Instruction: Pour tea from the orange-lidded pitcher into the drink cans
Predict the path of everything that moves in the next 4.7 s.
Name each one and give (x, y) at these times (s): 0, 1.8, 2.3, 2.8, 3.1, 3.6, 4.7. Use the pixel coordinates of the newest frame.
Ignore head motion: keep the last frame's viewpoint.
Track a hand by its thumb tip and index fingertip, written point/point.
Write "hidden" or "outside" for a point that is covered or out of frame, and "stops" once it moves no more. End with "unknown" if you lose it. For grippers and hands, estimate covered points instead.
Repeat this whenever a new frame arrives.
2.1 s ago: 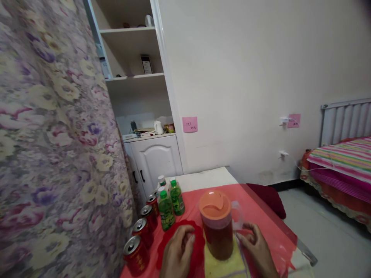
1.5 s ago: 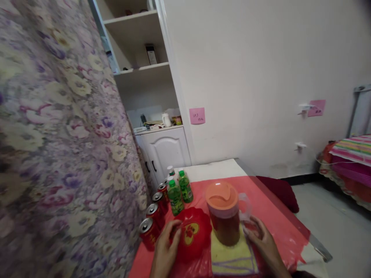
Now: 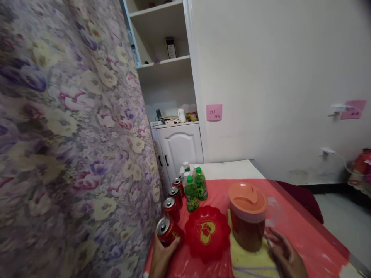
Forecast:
orange-lidded pitcher: (248, 216) (248, 216) (246, 213) (241, 211) (237, 212) (235, 218) (226, 222)
red drink can: (168, 233) (207, 219) (209, 217) (206, 214) (205, 216) (205, 218) (207, 221)
left hand: (177, 235)/(165, 224) (211, 227)/(203, 207) (213, 227)/(206, 206) (209, 222)/(205, 204) (207, 224)/(203, 206) (208, 231)/(203, 208) (211, 235)/(206, 209)
right hand: (271, 241)/(270, 232) (272, 237)/(273, 232) (270, 203)/(264, 208) (262, 202)/(265, 214) (258, 206)/(263, 215) (259, 211)/(260, 217) (247, 208)/(257, 219)

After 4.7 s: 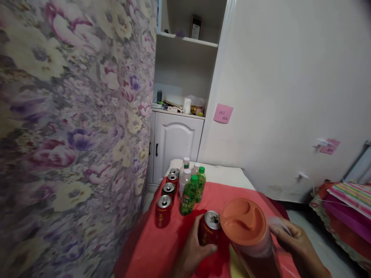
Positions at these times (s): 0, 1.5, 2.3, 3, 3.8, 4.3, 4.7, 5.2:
orange-lidded pitcher: (248, 237) (253, 239) (253, 239) (254, 241) stops
right hand: (269, 223)/(273, 236) (274, 225)/(281, 239) (274, 226)/(280, 239) (275, 226)/(283, 243) (274, 227)/(282, 242) (275, 226)/(280, 239) (275, 225)/(277, 236) (274, 226)/(278, 236)

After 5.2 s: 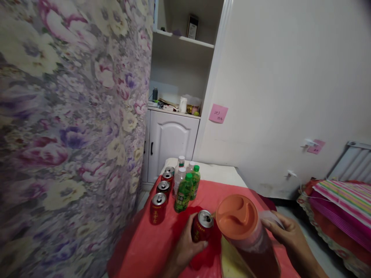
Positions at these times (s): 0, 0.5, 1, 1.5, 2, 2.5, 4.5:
orange-lidded pitcher: (245, 234) (245, 235) (245, 235) (244, 235) (245, 235) (244, 235) (248, 223)
left hand: (207, 245)/(203, 214) (206, 245)/(203, 214) (207, 245)/(202, 214) (206, 245)/(203, 215) (207, 245)/(202, 215) (207, 245)/(202, 215) (206, 237)/(199, 211)
right hand: (262, 219)/(265, 228) (262, 219)/(266, 229) (262, 219)/(270, 230) (261, 220)/(270, 231) (261, 220)/(269, 230) (260, 219)/(271, 231) (270, 221)/(267, 225)

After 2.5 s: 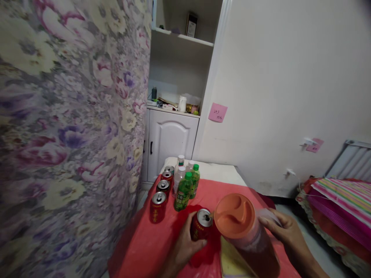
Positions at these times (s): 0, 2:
orange-lidded pitcher: (243, 233) (247, 221)
left hand: (206, 243)/(202, 213) (206, 235)/(198, 210)
right hand: (259, 217)/(270, 228) (269, 219)/(265, 223)

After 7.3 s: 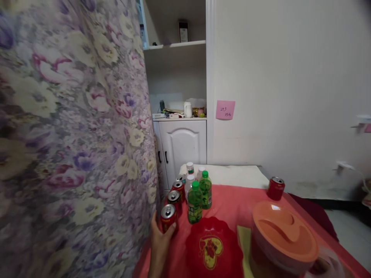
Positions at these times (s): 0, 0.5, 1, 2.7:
red drink can: (169, 220) (170, 221) (177, 228) (217, 229)
left hand: (172, 219)/(156, 210) (176, 224)/(165, 213) (185, 230)/(170, 219) (224, 241)/(210, 210)

